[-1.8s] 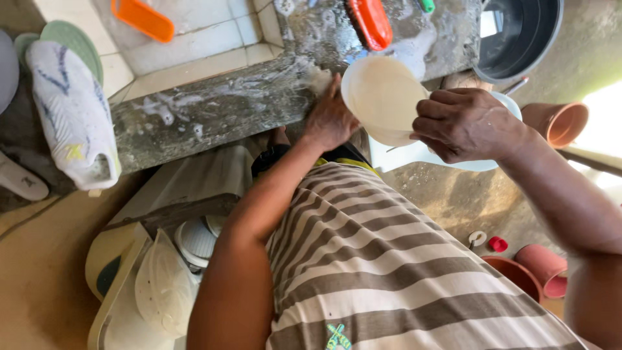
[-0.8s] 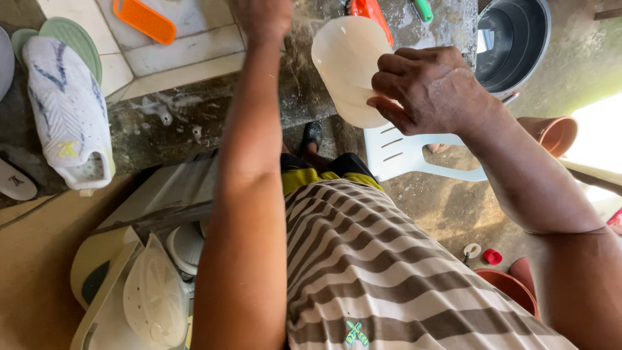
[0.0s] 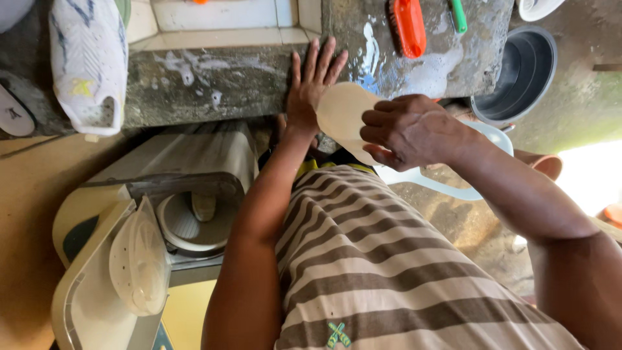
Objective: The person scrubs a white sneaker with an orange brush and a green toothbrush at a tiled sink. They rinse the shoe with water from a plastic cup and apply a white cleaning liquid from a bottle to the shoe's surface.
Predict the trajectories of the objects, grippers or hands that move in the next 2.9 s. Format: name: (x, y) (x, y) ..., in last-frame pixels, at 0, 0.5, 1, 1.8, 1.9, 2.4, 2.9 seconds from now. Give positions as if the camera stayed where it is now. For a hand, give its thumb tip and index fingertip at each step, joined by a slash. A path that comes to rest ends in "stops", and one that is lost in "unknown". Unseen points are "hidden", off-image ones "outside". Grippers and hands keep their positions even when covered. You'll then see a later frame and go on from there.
translucent plastic cup: (350, 119) (305, 95) (279, 109) outside outside outside outside
left hand: (349, 91)/(344, 52) (244, 47)/(207, 18) (255, 65)/(214, 41) (251, 30)/(235, 30) (252, 24)/(233, 30) (245, 26)/(221, 14) (76, 91)/(63, 95)
right hand: (368, 147)/(388, 139) (325, 126)/(340, 118) (293, 114)/(308, 108) outside outside outside (351, 48)/(353, 38)

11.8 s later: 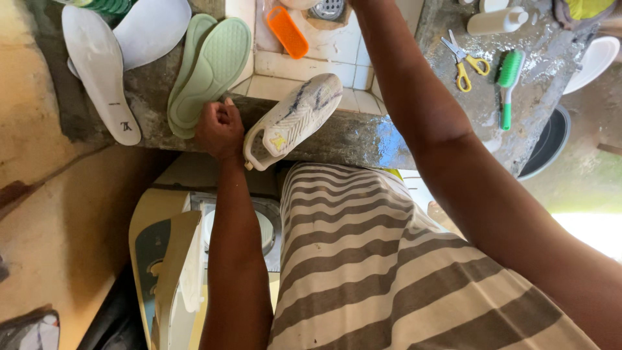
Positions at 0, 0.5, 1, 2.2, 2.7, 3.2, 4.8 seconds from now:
white patterned sneaker: (294, 121) (294, 121) (294, 121) (294, 121) (294, 121) (294, 121) (310, 113)
red-orange scrub brush: hidden hidden (409, 41) (434, 129) stops
left hand: (230, 96)/(227, 111) (230, 95)/(226, 109) (229, 94)/(226, 108) (227, 96)/(224, 109) (225, 92)/(222, 106) (225, 94)/(221, 107) (254, 147)/(283, 120)

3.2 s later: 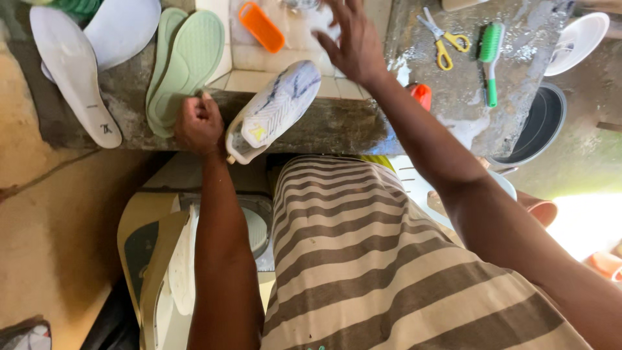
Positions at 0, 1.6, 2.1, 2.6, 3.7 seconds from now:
white patterned sneaker: (275, 110) (291, 107) (286, 121) (302, 116) (313, 115)
left hand: (206, 95)/(203, 108) (236, 146)/(265, 117) (232, 152)/(262, 125) (247, 140)/(282, 120) (269, 114)/(296, 100)

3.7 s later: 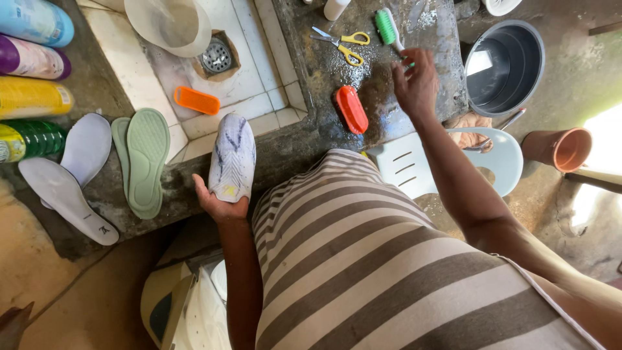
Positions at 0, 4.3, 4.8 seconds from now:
white patterned sneaker: (232, 157) (249, 166) (249, 166)
left hand: (192, 174)/(219, 151) (149, 80)/(126, 78) (174, 209)/(169, 213)

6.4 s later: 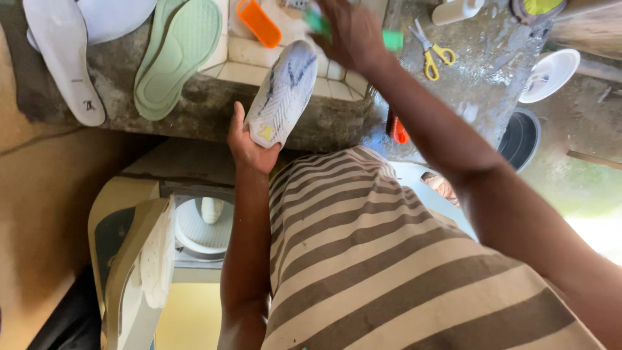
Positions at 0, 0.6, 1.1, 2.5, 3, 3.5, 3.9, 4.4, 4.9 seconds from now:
white patterned sneaker: (283, 93) (286, 76) (290, 89) (329, 84) (341, 82) (326, 95) (315, 96) (348, 77) (344, 71)
green and white handled brush: (350, 31) (405, 124) (401, 100) (398, 119) stops
small white bottle: (457, 11) hidden hidden hidden hidden (427, 55) (409, 69) (441, 42) (456, 50)
left hand: (233, 103)/(272, 93) (253, 85)/(289, 73) (254, 103)/(291, 91) (293, 92)/(327, 82) (301, 91)/(339, 84) (370, 133)/(359, 91) (372, 139)/(350, 132) (333, 102)/(348, 86) (303, 79)/(345, 69)
right hand: (310, 40)/(321, 8) (349, 134)/(360, 107) (377, 127)/(381, 94) unknown

